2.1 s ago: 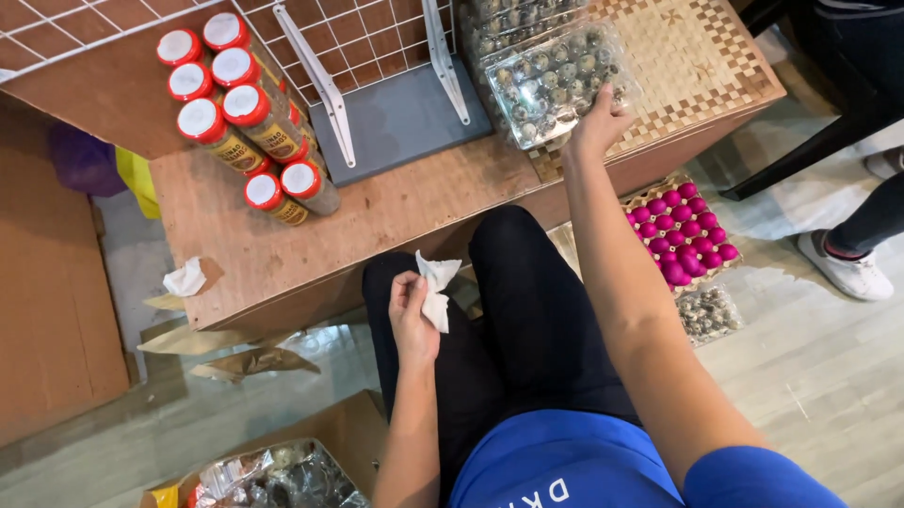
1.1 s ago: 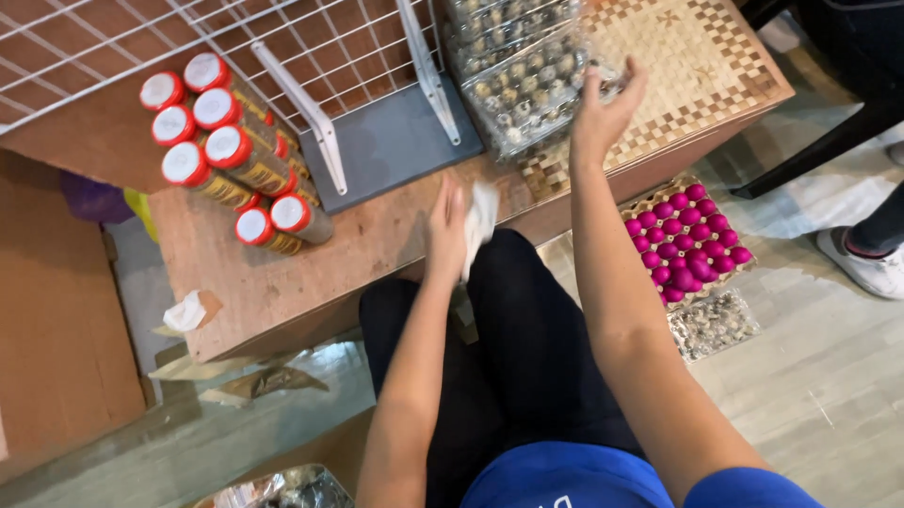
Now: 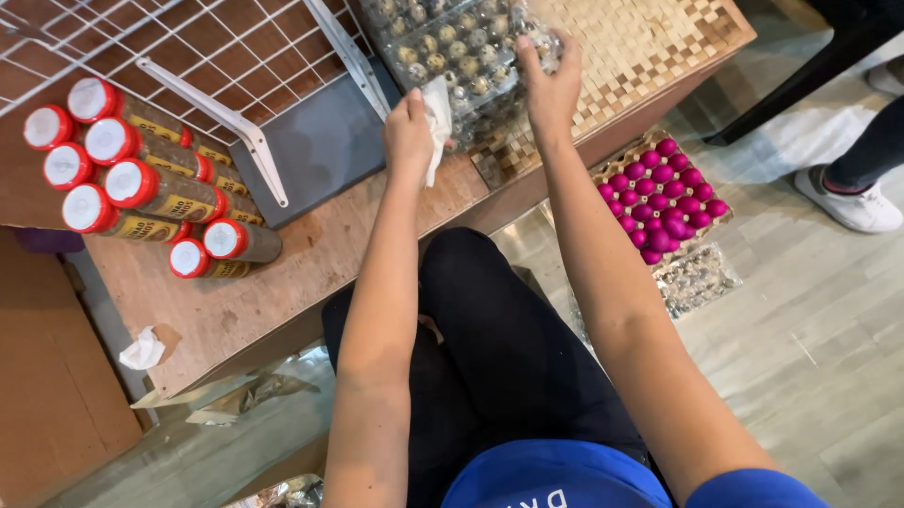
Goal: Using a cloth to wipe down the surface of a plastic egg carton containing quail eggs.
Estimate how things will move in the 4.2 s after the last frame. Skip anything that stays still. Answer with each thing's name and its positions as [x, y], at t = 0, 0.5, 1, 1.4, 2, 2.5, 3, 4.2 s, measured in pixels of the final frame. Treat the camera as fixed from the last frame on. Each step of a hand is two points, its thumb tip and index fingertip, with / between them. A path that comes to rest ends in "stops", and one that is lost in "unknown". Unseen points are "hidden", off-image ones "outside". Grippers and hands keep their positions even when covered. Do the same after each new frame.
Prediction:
white wiping cloth: [436, 120] [448, 217] [505, 249] [511, 246] [510, 254] [511, 258] [519, 247] [517, 246]
left hand: [414, 92]/[428, 95] [440, 195]/[431, 190] [496, 240]/[499, 234] [502, 236]/[504, 232] [503, 244]/[501, 242] [504, 249]/[502, 248] [512, 238]/[509, 238] [507, 239]/[509, 232]
right hand: [518, 37]/[549, 27] [542, 229]/[537, 231] [594, 331]/[592, 334] [595, 335]/[595, 343] [602, 343]/[610, 359] [604, 328]/[606, 344] [596, 318]/[593, 331] [633, 317]/[627, 320]

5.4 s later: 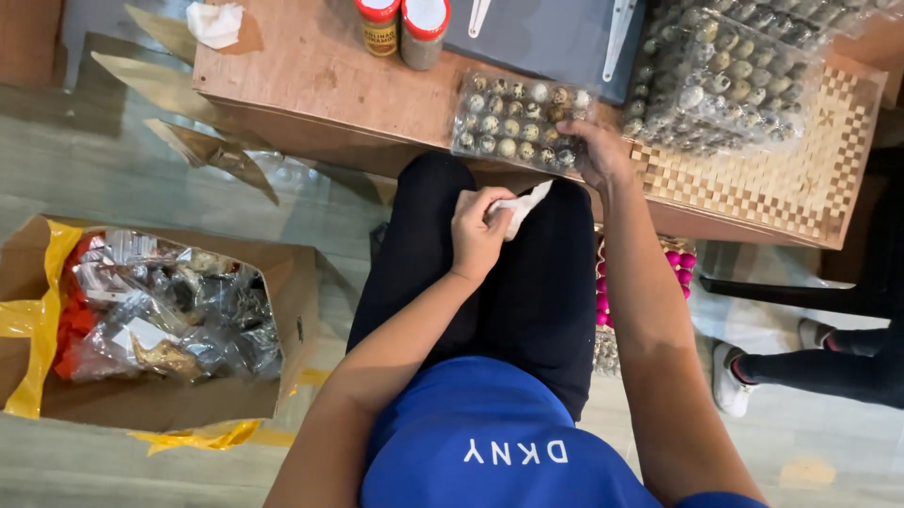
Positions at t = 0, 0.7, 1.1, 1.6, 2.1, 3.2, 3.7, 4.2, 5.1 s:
white wiping cloth: [523, 207] [514, 172] [553, 129] [514, 115] [502, 98] [554, 160] [563, 109] [519, 112] [516, 137]
left hand: [510, 209]/[512, 201] [506, 181]/[501, 172] [475, 151]/[485, 142] [453, 134]/[458, 119] [453, 136]/[460, 115] [455, 128]/[463, 112] stops
right hand: [559, 124]/[567, 120] [528, 186]/[534, 179] [568, 131]/[569, 131] [506, 130]/[490, 109] [477, 111]/[463, 76] [533, 188]/[517, 167] [528, 122]/[528, 88] [474, 132]/[475, 91] [470, 156]/[476, 115]

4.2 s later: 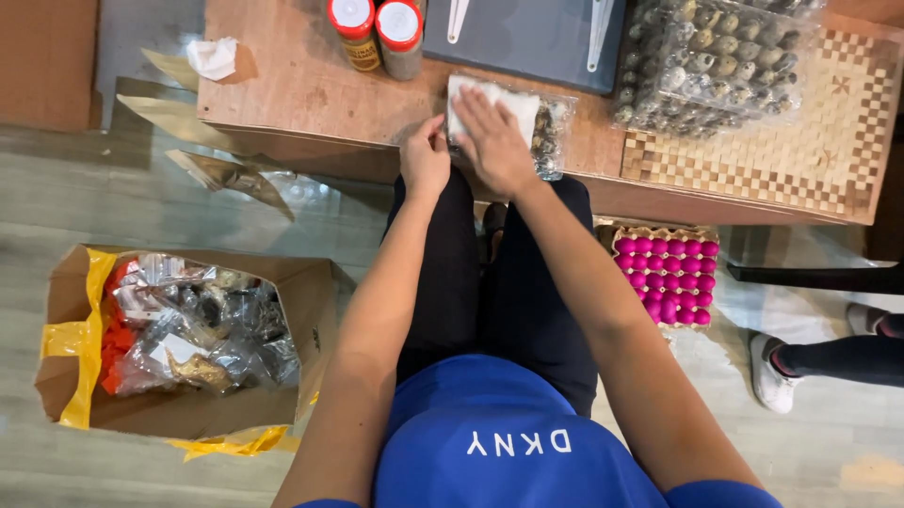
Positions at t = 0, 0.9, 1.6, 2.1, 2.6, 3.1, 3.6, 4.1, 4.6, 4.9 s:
white wiping cloth: [494, 111] [496, 136] [499, 137] [535, 148] [564, 135] [508, 159] [555, 169] [543, 120] [480, 127] [486, 107]
left hand: [439, 135]/[445, 116] [438, 133]/[444, 113] [450, 132]/[446, 113] [464, 131]/[446, 111] [467, 135]/[448, 115] [465, 136]/[448, 114] [469, 137]/[451, 116] [446, 132]/[451, 109] [431, 110]/[423, 98] [430, 109]/[425, 99]
right hand: [451, 134]/[451, 95] [452, 158]/[455, 118] [459, 154]/[461, 117] [485, 165]/[511, 129] [517, 142]/[556, 111] [451, 188]/[474, 147] [546, 192]/[537, 178] [514, 145]/[512, 108] [446, 161]/[445, 124] [451, 130]/[458, 92]

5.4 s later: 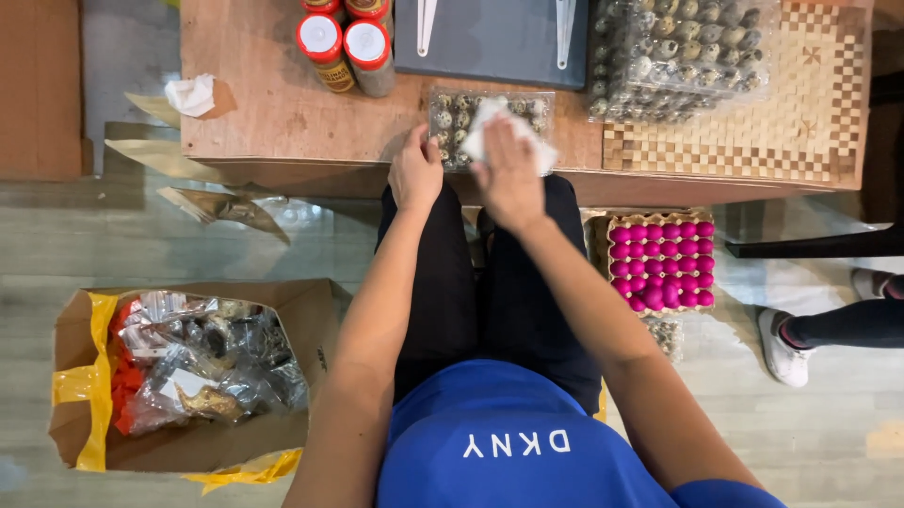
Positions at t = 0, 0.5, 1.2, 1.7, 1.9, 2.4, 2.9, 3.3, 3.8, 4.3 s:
white wiping cloth: [508, 137] [531, 119] [549, 96] [558, 117] [550, 109] [560, 146] [558, 114] [558, 105] [559, 144] [581, 75]
left hand: [433, 139]/[427, 127] [428, 142]/[426, 122] [426, 139]/[427, 115] [511, 171]/[507, 110] [499, 169]/[505, 115] [505, 166]/[505, 112] [503, 169]/[503, 115] [504, 166]/[502, 112] [507, 163]/[502, 108] [507, 177]/[505, 118]
right hand: [472, 162]/[486, 124] [496, 133]/[518, 95] [547, 112]/[553, 87] [550, 133]/[565, 120] [548, 115]/[547, 110] [550, 152]/[553, 136] [548, 134]/[548, 111] [551, 114]/[554, 94] [551, 150]/[564, 129] [574, 78]/[586, 62]

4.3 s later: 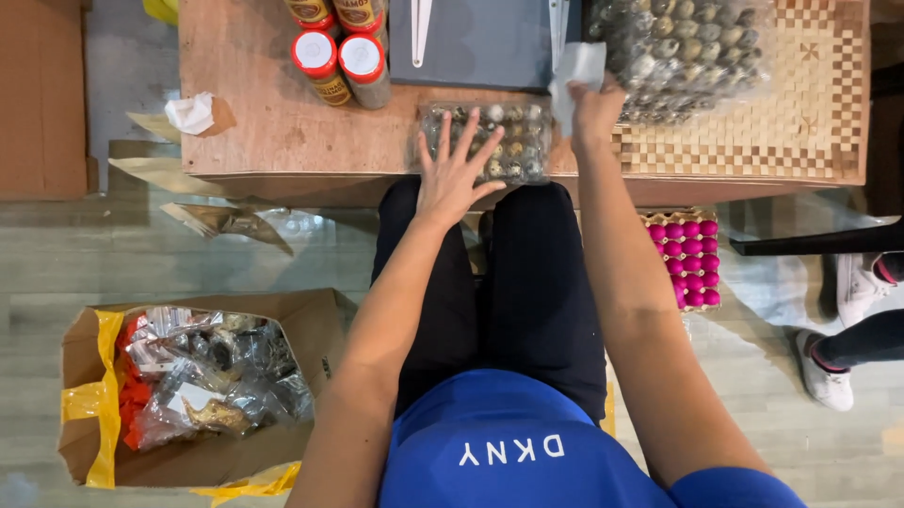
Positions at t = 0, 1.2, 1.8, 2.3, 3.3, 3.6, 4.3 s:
clear plastic quail egg carton: [484, 140] [487, 140] [485, 140] [486, 142] [496, 131] [475, 149] [463, 165]
white wiping cloth: [576, 80] [483, 140] [534, 104] [441, 98] [434, 146] [446, 195] [437, 210]
left hand: [505, 185]/[501, 127] [505, 174]/[518, 145] [528, 109]/[529, 112] [437, 91]/[438, 88] [425, 132]/[438, 128] [426, 140]/[462, 132] [399, 133]/[437, 129]
right hand: [570, 84]/[581, 68] [537, 143]/[559, 112] [519, 140]/[542, 127] [523, 136]/[543, 121] [547, 123]/[559, 110] [532, 134]/[539, 117] [519, 148]/[522, 130]

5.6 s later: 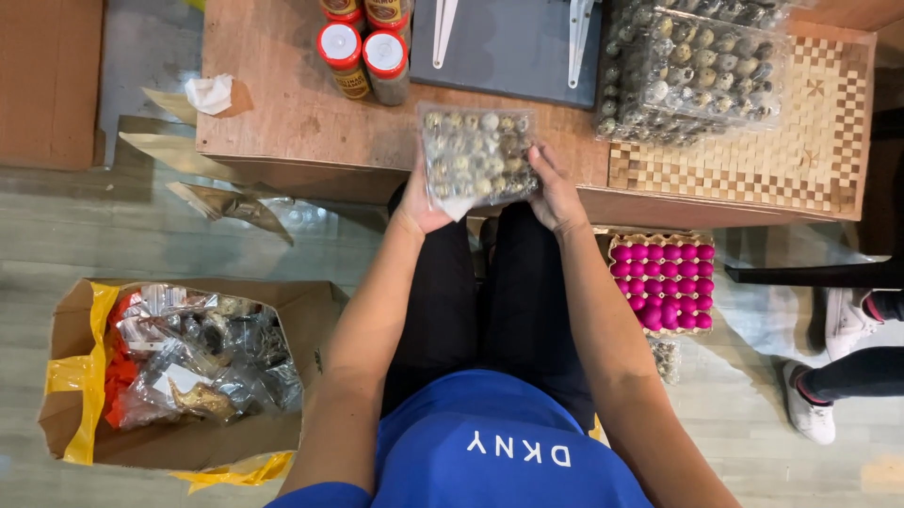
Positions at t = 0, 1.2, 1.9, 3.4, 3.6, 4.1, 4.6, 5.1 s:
clear plastic quail egg carton: [479, 155] [476, 147] [476, 143] [484, 136] [485, 135] [488, 128] [473, 148] [490, 140]
white wiping cloth: [452, 202] [443, 186] [472, 190] [482, 182] [482, 182] [422, 154] [402, 111] [426, 107]
left hand: [415, 127]/[481, 131] [403, 132]/[451, 136] [407, 123]/[456, 131] [455, 138]/[500, 145] [450, 138]/[499, 143] [420, 135]/[428, 131] [418, 112]/[400, 117] [468, 116]/[432, 77]

